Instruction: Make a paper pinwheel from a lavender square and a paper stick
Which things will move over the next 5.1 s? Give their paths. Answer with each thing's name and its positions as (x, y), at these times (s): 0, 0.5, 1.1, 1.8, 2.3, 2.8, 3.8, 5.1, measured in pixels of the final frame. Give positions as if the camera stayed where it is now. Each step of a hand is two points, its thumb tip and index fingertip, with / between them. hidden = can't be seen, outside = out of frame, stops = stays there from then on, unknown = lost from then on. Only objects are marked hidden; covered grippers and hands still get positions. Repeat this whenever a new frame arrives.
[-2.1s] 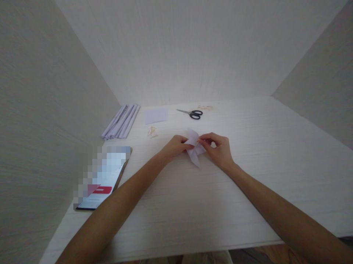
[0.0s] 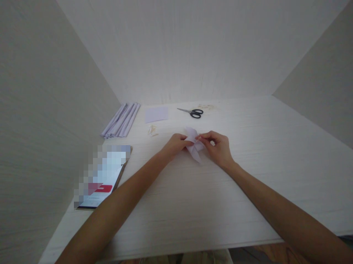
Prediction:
right hand: (199, 138)/(198, 139) (200, 139)/(202, 143) (203, 136)/(202, 132) (207, 132)/(204, 131) (209, 131)/(210, 129) (201, 140)/(200, 134) (213, 132)/(214, 123) (201, 141)/(194, 134)

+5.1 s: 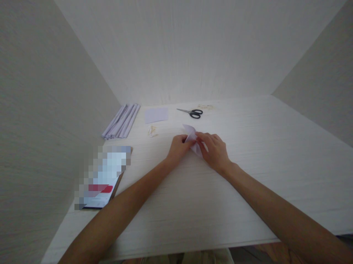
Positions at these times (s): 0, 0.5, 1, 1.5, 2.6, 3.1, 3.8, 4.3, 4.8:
right hand: (200, 141)/(193, 134) (200, 142)/(193, 134) (202, 146)/(195, 136) (203, 146)/(196, 137) (199, 145)/(202, 130) (201, 140)/(199, 140) (201, 138)/(208, 134) stops

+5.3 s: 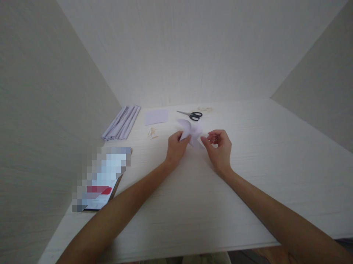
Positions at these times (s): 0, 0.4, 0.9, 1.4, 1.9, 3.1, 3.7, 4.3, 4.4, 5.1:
lavender paper pinwheel: (192, 133) (152, 100) (166, 107) (189, 132) (192, 135) (193, 136) stops
short wooden toothpick: (178, 137) (178, 137) (176, 137) (204, 134) (197, 139) stops
left hand: (190, 135)/(190, 136) (153, 103)/(152, 101) (168, 112)/(168, 111) (189, 136)/(190, 136) (192, 139)/(193, 139) (192, 139)/(194, 138) (193, 140)/(194, 140) stops
right hand: (203, 137)/(209, 134) (193, 141)/(193, 141) (178, 136)/(179, 137) (209, 133)/(209, 130) (199, 140)/(199, 141) (200, 138)/(200, 141) (198, 139)/(199, 142) (198, 139)/(197, 142) (199, 139)/(196, 141) (199, 140)/(196, 139)

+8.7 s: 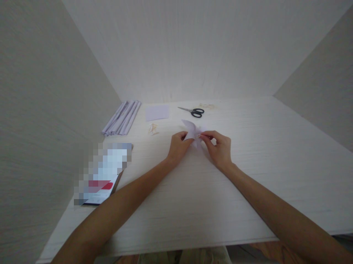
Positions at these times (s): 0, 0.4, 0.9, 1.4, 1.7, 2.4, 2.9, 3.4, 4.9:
lavender paper pinwheel: (194, 133) (194, 134) (194, 135) (195, 135) (196, 140) (197, 143) stops
left hand: (193, 139)/(196, 137) (193, 139)/(195, 137) (193, 139)/(195, 137) (194, 138)/(196, 139) (196, 141)/(196, 143) (198, 143)/(198, 144) stops

